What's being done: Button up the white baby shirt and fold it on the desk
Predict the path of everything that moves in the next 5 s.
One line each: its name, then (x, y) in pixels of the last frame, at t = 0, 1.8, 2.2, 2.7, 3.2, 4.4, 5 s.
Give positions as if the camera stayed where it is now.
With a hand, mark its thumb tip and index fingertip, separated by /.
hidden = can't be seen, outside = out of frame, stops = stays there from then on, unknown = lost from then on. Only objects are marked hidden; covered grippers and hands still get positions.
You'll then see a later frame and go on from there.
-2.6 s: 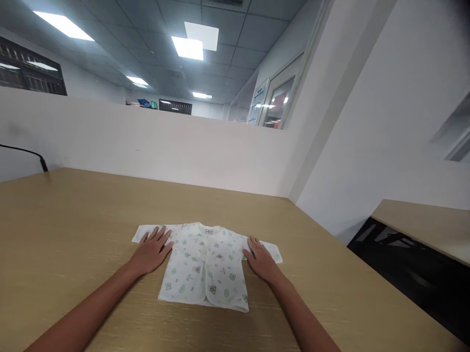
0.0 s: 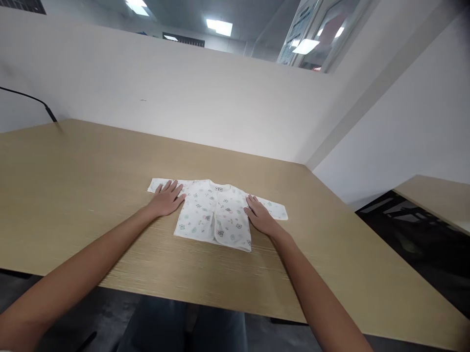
left hand: (184, 195)/(182, 186) (186, 200)/(189, 194) (189, 200)/(190, 191) (189, 200)/(190, 189) (188, 202)/(192, 187) (188, 194)/(186, 186) (208, 226)/(211, 209)
right hand: (245, 207)/(245, 198) (245, 210)/(248, 199) (242, 208)/(244, 198) (243, 207)/(244, 197) (243, 207)/(244, 196) (242, 205)/(240, 194) (223, 224)/(221, 208)

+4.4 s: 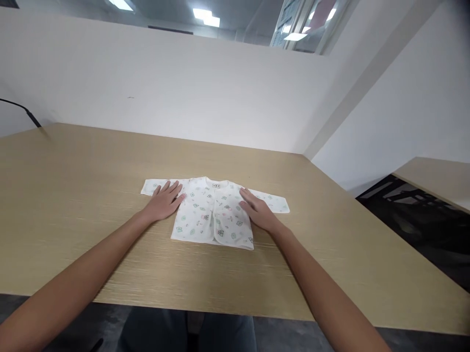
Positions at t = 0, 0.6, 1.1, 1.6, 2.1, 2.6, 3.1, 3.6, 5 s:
white patterned baby shirt: (214, 210) (214, 210) (217, 228) (216, 230) (216, 229) (216, 227) (214, 227) stops
left hand: (184, 195)/(183, 185) (207, 227)/(209, 209) (214, 203)/(216, 199) (212, 201)/(214, 201) (211, 200)/(214, 200) (211, 200)/(214, 201) (217, 198)/(214, 203) (212, 199)/(211, 202) (214, 213)/(215, 214)
right hand: (242, 201)/(239, 190) (223, 224)/(219, 207) (223, 202)/(217, 201) (222, 199)/(221, 201) (218, 199)/(218, 200) (219, 200)/(219, 202) (219, 201)/(220, 202) (219, 201)/(220, 202) (216, 212)/(220, 212)

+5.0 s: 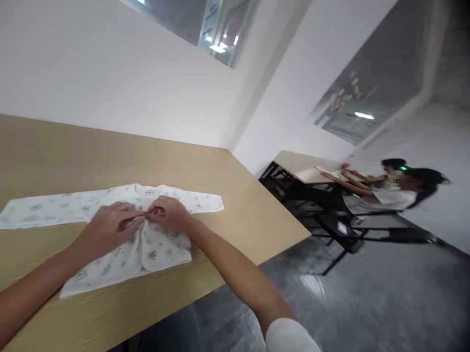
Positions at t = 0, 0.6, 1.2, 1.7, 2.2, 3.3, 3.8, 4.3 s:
left hand: (143, 217)/(146, 218) (143, 217)/(141, 218) (143, 215)/(141, 218) (142, 214)/(137, 222) (143, 215)/(140, 221) (143, 220)/(144, 222) (140, 221)/(139, 223) (139, 221)/(137, 224)

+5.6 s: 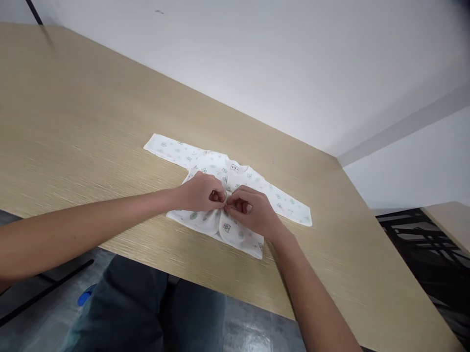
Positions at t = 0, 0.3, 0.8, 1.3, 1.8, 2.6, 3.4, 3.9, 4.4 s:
right hand: (230, 207)/(228, 208) (229, 206)/(228, 208) (231, 207)/(229, 209) (231, 207)/(228, 209) (230, 207)/(229, 209) (232, 208)/(230, 209) (229, 206)/(229, 209) (229, 198)/(229, 203) (226, 199)/(233, 201)

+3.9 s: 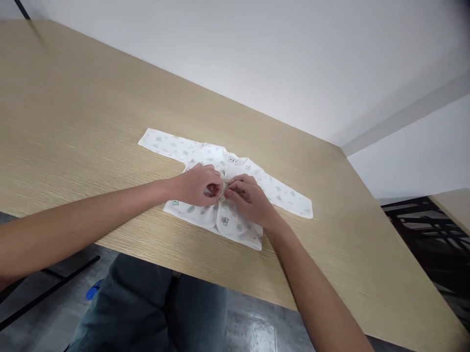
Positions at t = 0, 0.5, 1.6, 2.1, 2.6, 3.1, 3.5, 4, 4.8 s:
white patterned baby shirt: (222, 195) (221, 194) (221, 196) (220, 195) (221, 192) (221, 191) (229, 174) (268, 142) (228, 187)
left hand: (215, 196)/(212, 197) (214, 193)/(212, 194) (226, 188)/(209, 191) (227, 191)/(211, 192) (198, 150)/(199, 147) (168, 139)/(170, 135) (171, 111)/(170, 115) (148, 63)/(148, 72) (136, 153)/(133, 151)
right hand: (228, 191)/(228, 197) (225, 193)/(232, 195) (231, 188)/(231, 200) (232, 188)/(235, 200) (274, 177)/(270, 177) (292, 190)/(294, 193) (315, 169)/(310, 165) (371, 171)/(362, 174) (311, 214)/(307, 212)

